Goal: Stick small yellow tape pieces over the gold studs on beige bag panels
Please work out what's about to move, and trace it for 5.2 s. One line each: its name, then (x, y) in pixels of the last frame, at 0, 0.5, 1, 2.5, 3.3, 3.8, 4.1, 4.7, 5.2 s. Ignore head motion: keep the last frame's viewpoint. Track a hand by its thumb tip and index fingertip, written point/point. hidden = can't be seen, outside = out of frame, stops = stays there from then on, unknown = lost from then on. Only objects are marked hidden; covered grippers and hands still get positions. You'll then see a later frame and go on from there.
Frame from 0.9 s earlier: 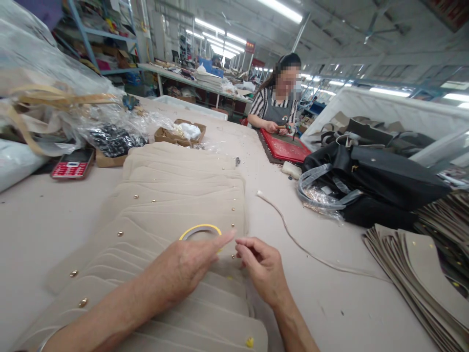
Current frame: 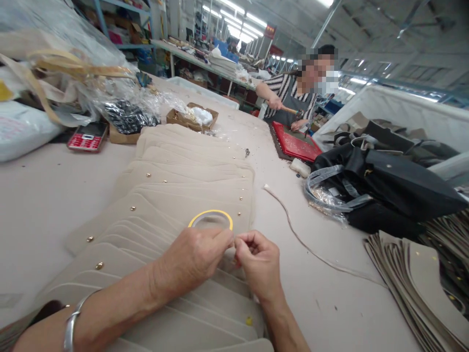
yellow tape roll: (211, 227) (203, 220) (202, 220) (212, 222) (201, 217) (200, 218) (205, 216) (206, 221) (204, 210)
left hand: (223, 243)/(223, 255) (213, 241)/(213, 246) (210, 240)/(212, 246) (223, 235)/(221, 246) (210, 234)/(213, 241) (209, 234)/(212, 240) (219, 231)/(227, 223) (221, 234)/(223, 237) (217, 228)/(216, 233)
right hand: (240, 239)/(238, 244) (236, 243)/(235, 248) (242, 244)/(241, 247) (240, 228)/(240, 234) (240, 223)/(240, 221) (239, 222)/(233, 226) (238, 236)/(233, 238) (235, 239)/(227, 243) (245, 222)/(244, 225)

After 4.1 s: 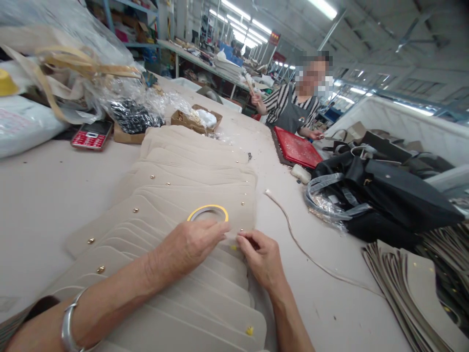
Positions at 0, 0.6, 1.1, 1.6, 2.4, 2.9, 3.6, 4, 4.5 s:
yellow tape roll: (208, 220) (210, 225) (207, 214) (202, 216) (207, 215) (210, 221) (211, 213) (210, 209) (209, 216)
small yellow tape piece: hidden hidden (246, 231) hidden hidden (236, 232) stops
left hand: (222, 236)/(231, 228) (224, 239)/(225, 242) (220, 232)/(219, 237) (212, 231)/(212, 236) (217, 231)/(221, 234) (224, 234)/(235, 222) (225, 226)/(227, 232) (223, 220)/(224, 232) (220, 234)/(221, 239)
right hand: (240, 241)/(235, 243) (238, 244)/(230, 248) (247, 227)/(246, 230) (243, 229)/(242, 230) (239, 241)/(237, 247) (244, 235)/(236, 235) (239, 229)/(229, 233) (235, 221)/(233, 227) (242, 215)/(241, 220)

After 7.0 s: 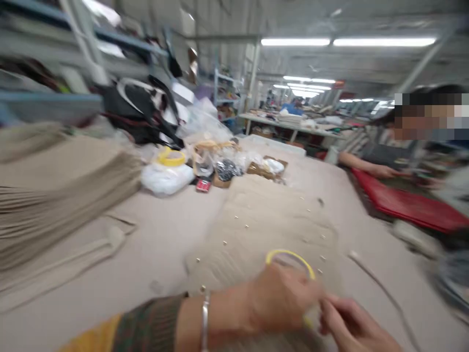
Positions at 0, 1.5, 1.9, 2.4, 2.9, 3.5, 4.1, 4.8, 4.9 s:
yellow tape roll: (290, 271) (281, 271) (284, 268) (290, 271) (289, 270) (277, 262) (276, 262) (271, 244) (272, 246)
small yellow tape piece: hidden hidden hidden hidden (312, 298) (321, 279) stops
left hand: (311, 310)/(309, 305) (294, 296)/(296, 303) (297, 292)/(299, 303) (310, 301)/(322, 282) (302, 294)/(306, 306) (288, 284)/(291, 292) (286, 286)/(292, 294) (282, 260)/(286, 265) (283, 261)/(287, 266)
right hand: (311, 282)/(309, 287) (330, 319)/(325, 326) (322, 309)/(314, 308) (326, 311)/(316, 293) (326, 311)/(314, 311) (326, 277)/(324, 285) (322, 279)/(323, 283) (324, 284)/(316, 282) (328, 286)/(319, 279)

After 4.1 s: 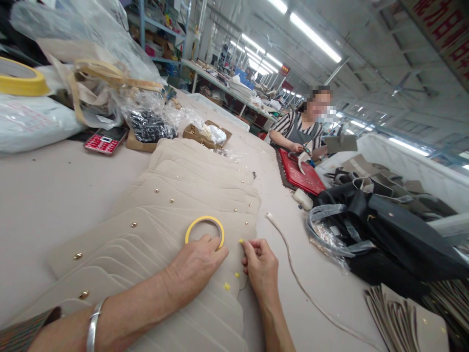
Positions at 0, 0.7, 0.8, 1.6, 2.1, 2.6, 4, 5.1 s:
yellow tape roll: (204, 236) (201, 218) (202, 220) (201, 229) (201, 232) (201, 232) (205, 242) (224, 241)
left hand: (212, 256)/(216, 262) (210, 233)/(214, 237) (212, 234)/(215, 238) (209, 245)/(213, 252) (213, 248)/(214, 257) (209, 249)/(212, 257) (211, 263)/(210, 274) (231, 263)/(243, 254)
right hand: (244, 241)/(245, 244) (245, 246)/(240, 245) (248, 246)/(242, 242) (251, 247)/(244, 240) (257, 244)/(257, 236) (253, 263)/(247, 257) (251, 245)/(251, 238) (246, 266)/(237, 270)

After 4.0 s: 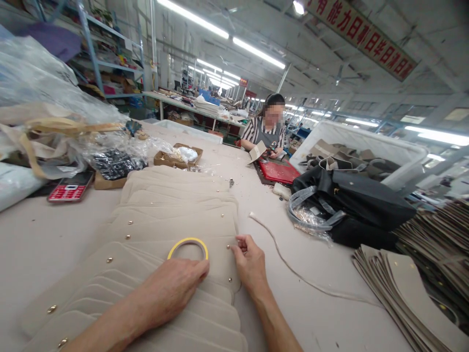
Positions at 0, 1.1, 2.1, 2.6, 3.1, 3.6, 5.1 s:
yellow tape roll: (188, 257) (206, 250) (198, 255) (198, 256) (196, 255) (202, 249) (195, 251)
left hand: (197, 274)/(199, 285) (216, 269)/(226, 256) (209, 277)/(211, 282) (203, 275)/(211, 280) (199, 276)/(210, 282) (212, 268)/(221, 267) (203, 267)/(209, 272)
right hand: (234, 247)/(234, 241) (229, 266)/(222, 273) (232, 278)/(232, 287) (235, 278)/(237, 282) (231, 279)/(228, 287) (236, 265)/(229, 267) (228, 254)/(229, 262)

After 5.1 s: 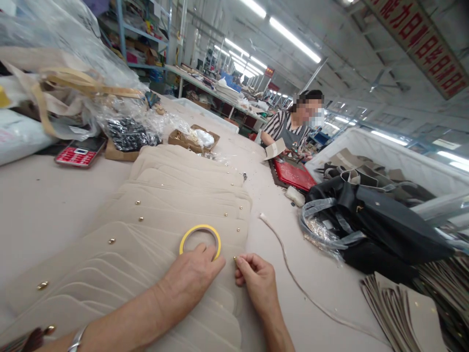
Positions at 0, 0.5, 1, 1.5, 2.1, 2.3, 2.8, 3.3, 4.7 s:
yellow tape roll: (200, 245) (198, 244) (196, 237) (190, 228) (203, 235) (209, 244) (207, 244) (209, 254) (188, 218)
left hand: (207, 265)/(213, 271) (206, 265)/(213, 271) (205, 254)/(210, 260) (198, 243)/(206, 248) (214, 251)/(223, 247) (223, 267)/(240, 247) (218, 266)/(224, 273) (221, 271)/(220, 285) (199, 234)/(205, 235)
right hand: (237, 258)/(235, 265) (235, 257)/(238, 253) (235, 257)/(230, 263) (243, 253)/(237, 246) (245, 267)/(241, 267) (239, 270)/(233, 261) (236, 269)/(226, 275) (241, 258)/(240, 265) (236, 265)/(231, 271)

